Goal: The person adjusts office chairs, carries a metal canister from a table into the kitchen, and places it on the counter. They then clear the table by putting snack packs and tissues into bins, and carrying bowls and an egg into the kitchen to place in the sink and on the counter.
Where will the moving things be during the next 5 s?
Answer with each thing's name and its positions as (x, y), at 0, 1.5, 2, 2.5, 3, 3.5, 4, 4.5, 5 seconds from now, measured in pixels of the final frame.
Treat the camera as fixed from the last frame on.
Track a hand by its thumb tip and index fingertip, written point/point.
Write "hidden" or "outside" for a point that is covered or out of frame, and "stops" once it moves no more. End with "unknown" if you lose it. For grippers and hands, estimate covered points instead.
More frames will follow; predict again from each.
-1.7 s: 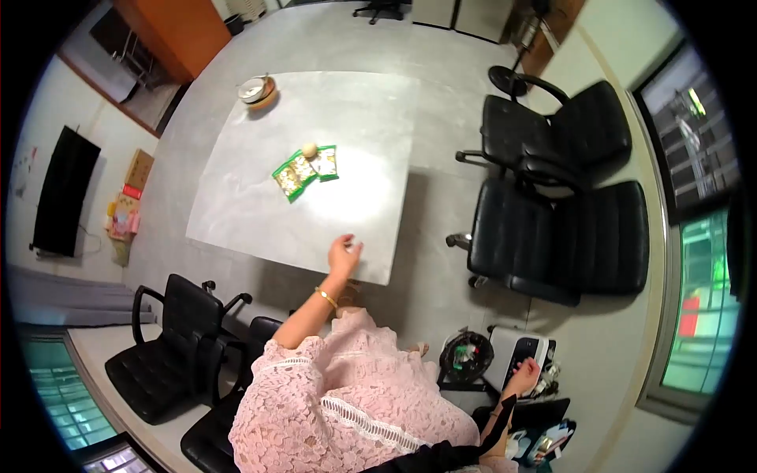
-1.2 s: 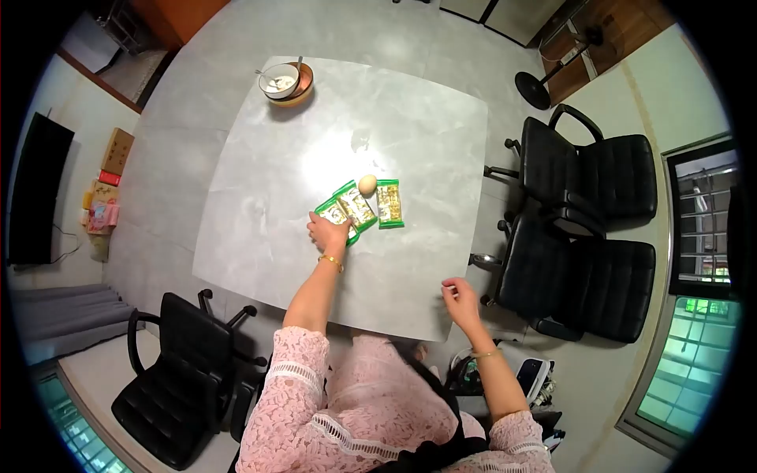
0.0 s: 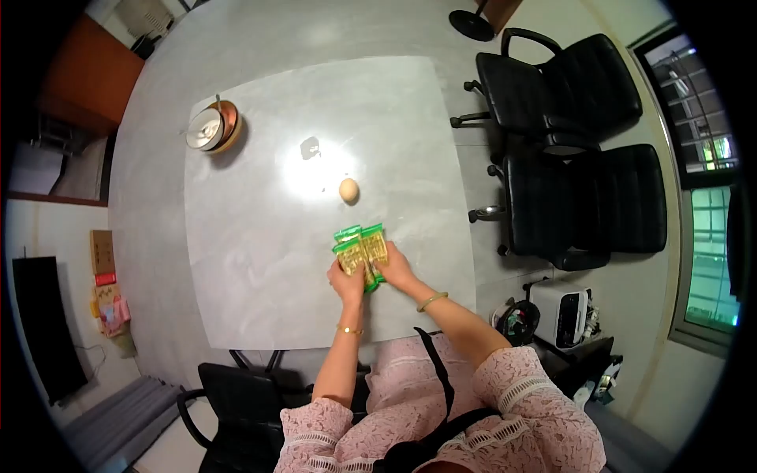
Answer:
green and yellow snack packs: (362, 252) (394, 250) (484, 286) (600, 386) (601, 390) (603, 391) hidden hidden hidden
egg: (349, 189) hidden (385, 269) (545, 333) (563, 366) (562, 358) (562, 333) (546, 259) (525, 87)
left hand: (362, 262)/(346, 260) (360, 197)/(355, 173) (397, 258)/(403, 255) (559, 334)/(560, 329) (575, 367)/(575, 362) (577, 354)/(575, 352) (574, 328)/(570, 320) (556, 249)/(536, 239) (471, 120)/(471, 121)
right hand: (375, 261)/(384, 247) (402, 263)/(400, 247) (471, 283)/(474, 272) (599, 381)/(597, 383) (593, 387)/(597, 394) (591, 387)/(598, 386) (580, 342)/(587, 325) (558, 270)/(554, 246) (532, 90)/(521, 82)

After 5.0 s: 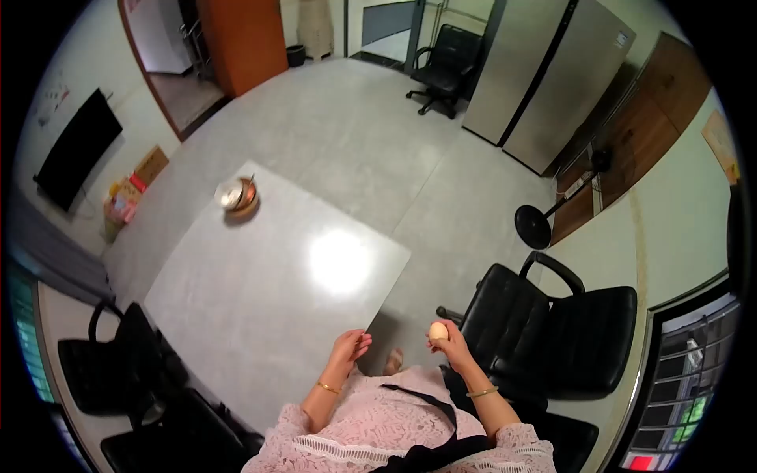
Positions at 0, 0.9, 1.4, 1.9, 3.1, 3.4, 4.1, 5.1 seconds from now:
egg: (438, 331) (453, 179) (406, 152) (333, 110) (330, 43) (336, 34) (360, 14) (394, 1)
stack of bowls with spoons: (238, 196) (238, 196) (238, 196) (234, 187) (272, 66) (295, 41) (340, 19) (373, 5)
left hand: (362, 329)/(367, 330) (398, 179)/(399, 181) (331, 221)/(330, 223) (244, 188)/(244, 181) (277, 65)/(275, 68) (295, 40)/(293, 44) (338, 18)/(337, 19) (372, 4)/(372, 6)
right hand: (432, 339)/(433, 326) (445, 169)/(446, 178) (401, 151)/(402, 156) (327, 112)/(330, 115) (327, 42)/(327, 46) (333, 32)/(334, 36) (358, 13)/(358, 16) (393, 0)/(394, 2)

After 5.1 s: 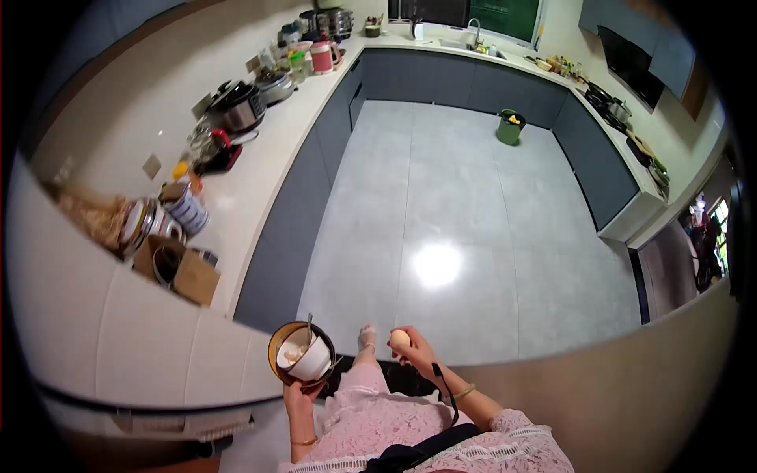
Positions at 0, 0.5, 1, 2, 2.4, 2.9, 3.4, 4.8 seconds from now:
egg: (400, 339) (437, 186) (455, 106) (476, 57) (473, 51) (481, 46) (485, 45) (468, 41)
stack of bowls with spoons: (302, 352) (362, 166) (402, 101) (446, 57) (446, 50) (457, 40) (460, 42) (462, 57)
left hand: (302, 378)/(301, 366) (348, 196)/(348, 191) (396, 119)/(393, 121) (442, 64)/(439, 67) (443, 55)/(440, 58) (454, 45)/(454, 46) (457, 45)/(456, 46) (463, 39)/(464, 43)
right hand: (395, 346)/(394, 334) (430, 181)/(429, 186) (451, 103)/(450, 107) (478, 55)/(474, 57) (472, 49)/(471, 51) (480, 45)/(479, 47) (485, 44)/(484, 46) (468, 41)/(467, 42)

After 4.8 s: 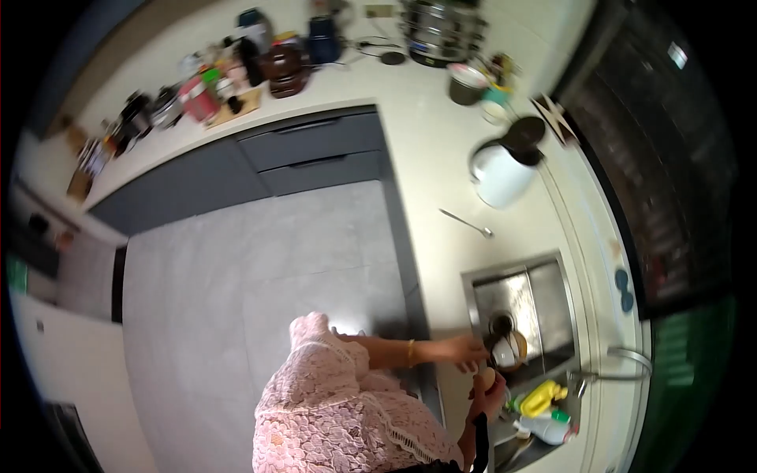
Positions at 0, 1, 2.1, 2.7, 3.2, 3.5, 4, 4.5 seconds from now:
egg: (486, 378) (196, 182) (213, 112) (230, 104) (231, 103) hidden hidden hidden
left hand: (488, 355)/(483, 360) (194, 181)/(198, 181) (214, 110)/(215, 114) (231, 102)/(227, 106) (235, 104)/(226, 103) (232, 110)/(225, 108) (248, 110)/(247, 111) (301, 122)/(302, 123)
right hand: (479, 378)/(488, 372) (223, 185)/(226, 170) (231, 113)/(232, 118) (242, 106)/(244, 109) (243, 99)/(245, 101) (247, 105)/(250, 106) (263, 110)/(266, 113) (302, 168)/(304, 168)

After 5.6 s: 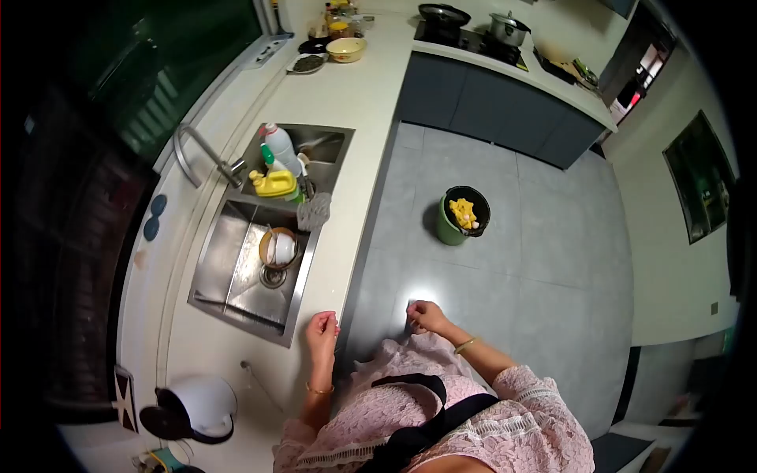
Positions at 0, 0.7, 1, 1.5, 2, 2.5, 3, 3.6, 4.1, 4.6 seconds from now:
left hand: (333, 316)/(334, 314) (367, 172)/(369, 171) (357, 131)/(358, 131) (325, 142)/(326, 143) (343, 105)/(342, 107) (348, 108)/(348, 110) (351, 121)/(350, 121) (383, 199)/(380, 198) (483, 321)/(478, 324) (487, 437)/(484, 437)
right hand: (410, 311)/(409, 314) (422, 188)/(420, 191) (412, 139)/(412, 142) (368, 65)/(369, 70) (352, 52)/(350, 57) (320, 63)/(319, 70) (316, 75)/(318, 76) (324, 169)/(322, 172) (403, 328)/(404, 329) (407, 453)/(409, 452)

